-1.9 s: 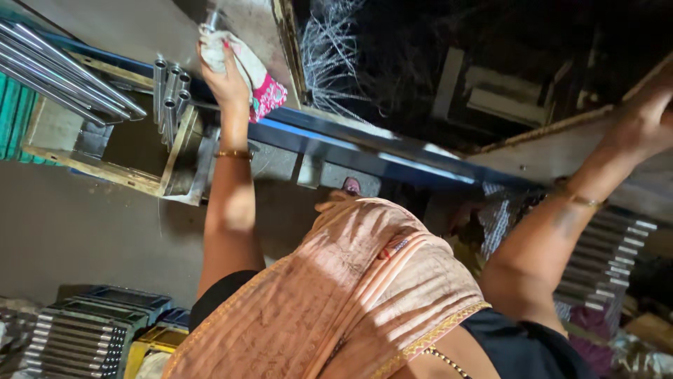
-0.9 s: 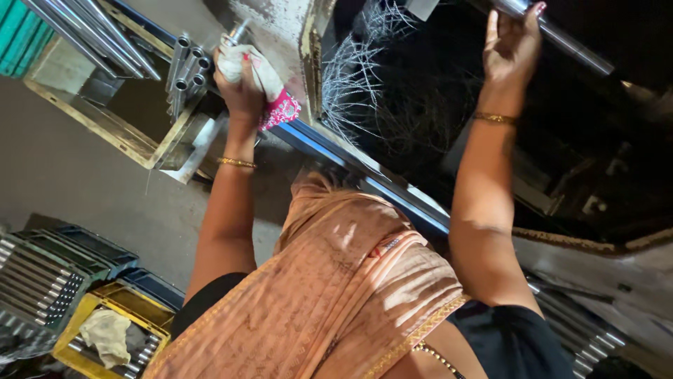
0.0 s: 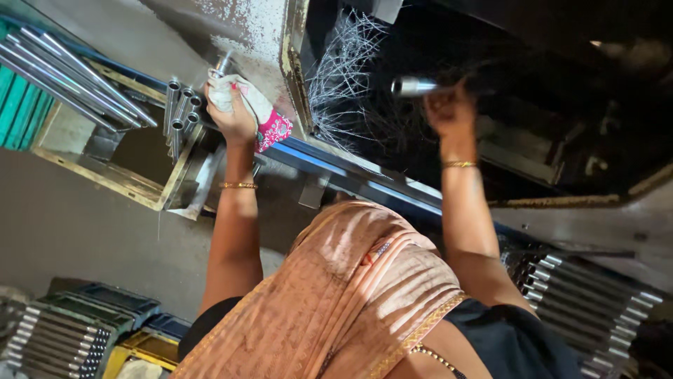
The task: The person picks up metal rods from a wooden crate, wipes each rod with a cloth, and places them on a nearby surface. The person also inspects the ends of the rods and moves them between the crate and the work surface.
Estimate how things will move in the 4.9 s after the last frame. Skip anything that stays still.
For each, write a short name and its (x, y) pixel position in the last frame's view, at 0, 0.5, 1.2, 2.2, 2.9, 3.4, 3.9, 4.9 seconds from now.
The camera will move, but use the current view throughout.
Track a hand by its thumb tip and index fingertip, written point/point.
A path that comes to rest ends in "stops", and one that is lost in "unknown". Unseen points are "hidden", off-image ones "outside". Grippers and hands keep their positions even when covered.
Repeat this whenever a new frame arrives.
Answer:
white and pink cloth: (252, 107) (255, 97) (244, 86) hidden (493, 297) (512, 340) (547, 375) (539, 358)
shiny machined metal rod: (440, 86) (427, 196) (441, 354) outside (525, 378) outside stops
left hand: (232, 82)/(212, 71) (240, 64)/(226, 51) (225, 38)/(210, 25) unknown
right hand: (469, 61)/(453, 79) (436, 173)/(416, 177) (436, 349)/(445, 340) outside (514, 351)/(535, 364) (533, 342)/(529, 324) outside/(569, 359) (528, 330)/(548, 338)

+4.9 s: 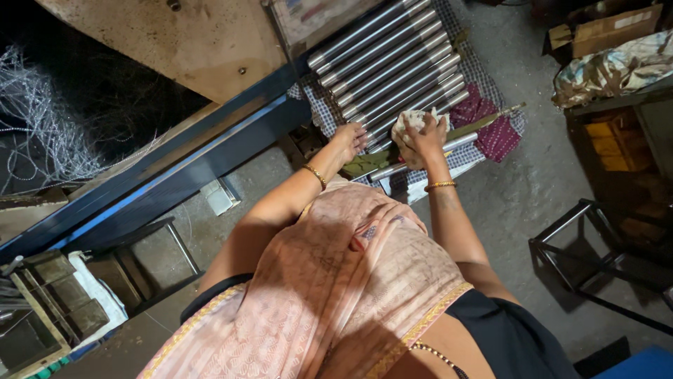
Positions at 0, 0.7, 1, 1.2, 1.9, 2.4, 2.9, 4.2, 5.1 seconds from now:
dark metal rod with shiny ends: (412, 108) (410, 94) (409, 103) (396, 106) (240, 187) (159, 176) (168, 111) (162, 67) hidden
tangle of metal shavings: (42, 121) (42, 121) (42, 121) (42, 121) (42, 121) (42, 121) (42, 121) (42, 121) (78, 142)
left hand: (365, 115)/(368, 118) (388, 109)/(391, 116) (375, 118)/(376, 125) (336, 126)/(344, 129) (185, 169)/(188, 175) (107, 161)/(75, 154) outside outside outside
right hand: (401, 119)/(427, 105) (419, 62)/(411, 77) (403, 86)/(398, 83) (382, 111)/(386, 97) (244, 173)/(231, 182) (204, 202)/(191, 180) (171, 110)/(180, 117) (184, 99)/(173, 72) (126, 67)/(133, 57)

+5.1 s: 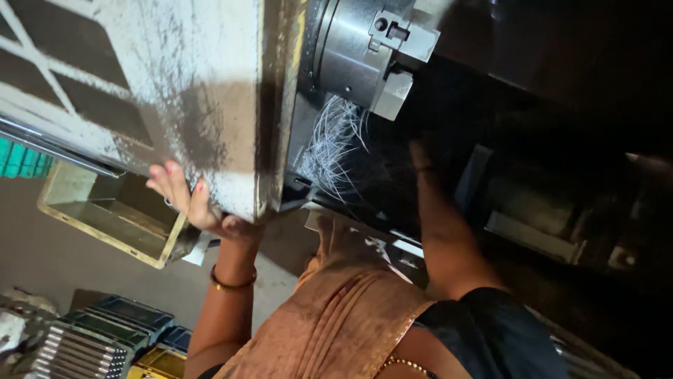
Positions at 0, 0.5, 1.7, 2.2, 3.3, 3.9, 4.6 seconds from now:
tangle of metal shavings: (334, 142) (330, 146) (330, 141) (340, 135) (340, 133) (333, 141) (342, 127)
left hand: (226, 221)/(206, 182) (239, 220)/(202, 199) (210, 228)/(181, 190) (234, 201)/(210, 159) (224, 225)/(203, 183) (213, 223)/(184, 187) (240, 204)/(221, 160)
right hand: (409, 123)/(418, 120) (403, 112)/(409, 111) (405, 98)/(411, 91) (429, 136)/(433, 125) (413, 161)/(421, 163) (420, 134)/(431, 131) (449, 166)/(463, 152)

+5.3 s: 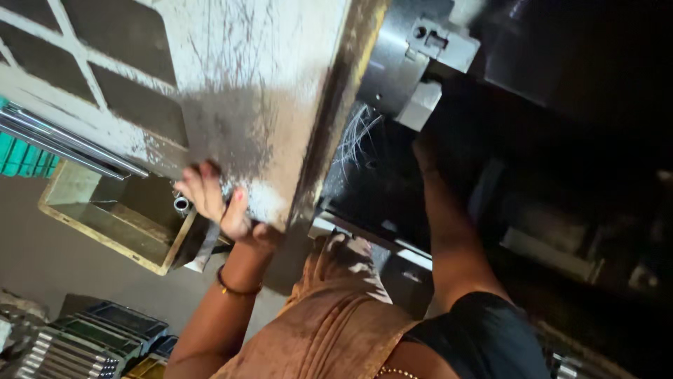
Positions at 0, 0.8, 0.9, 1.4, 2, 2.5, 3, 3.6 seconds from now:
dark metal rod with shiny ends: hidden (437, 183) (440, 203) (428, 278) (460, 255) (512, 191) (553, 110) (537, 102)
left hand: (255, 230)/(242, 188) (271, 192)/(258, 148) (275, 183)/(262, 143) (368, 246)/(379, 213) (378, 228)/(379, 207) (400, 213)/(395, 176) (315, 172)/(307, 164) (304, 170)/(280, 176)
right hand: (412, 136)/(421, 127) (448, 209)/(458, 193) (454, 236)/(461, 220) (463, 333)/(466, 300) (476, 298)/(494, 250) (543, 212)/(563, 192) (584, 139)/(612, 119) (563, 127)/(577, 109)

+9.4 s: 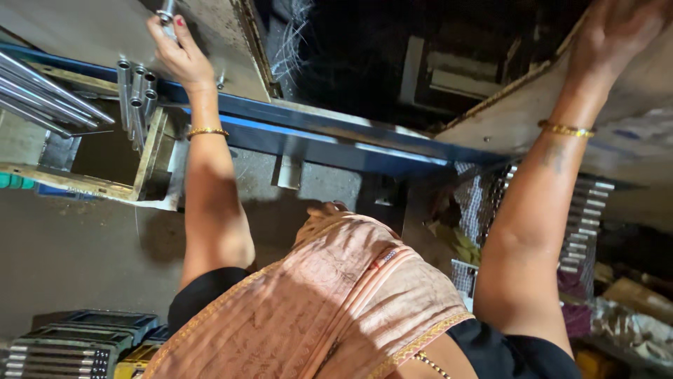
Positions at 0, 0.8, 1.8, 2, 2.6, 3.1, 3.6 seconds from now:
left hand: (175, 12)/(165, 10) (170, 22)/(154, 14) (172, 22)/(166, 24) (171, 24)/(164, 26) (171, 24)/(165, 27) (167, 22)/(161, 26) (166, 19)/(159, 20)
right hand: outside (633, 2)/outside unknown

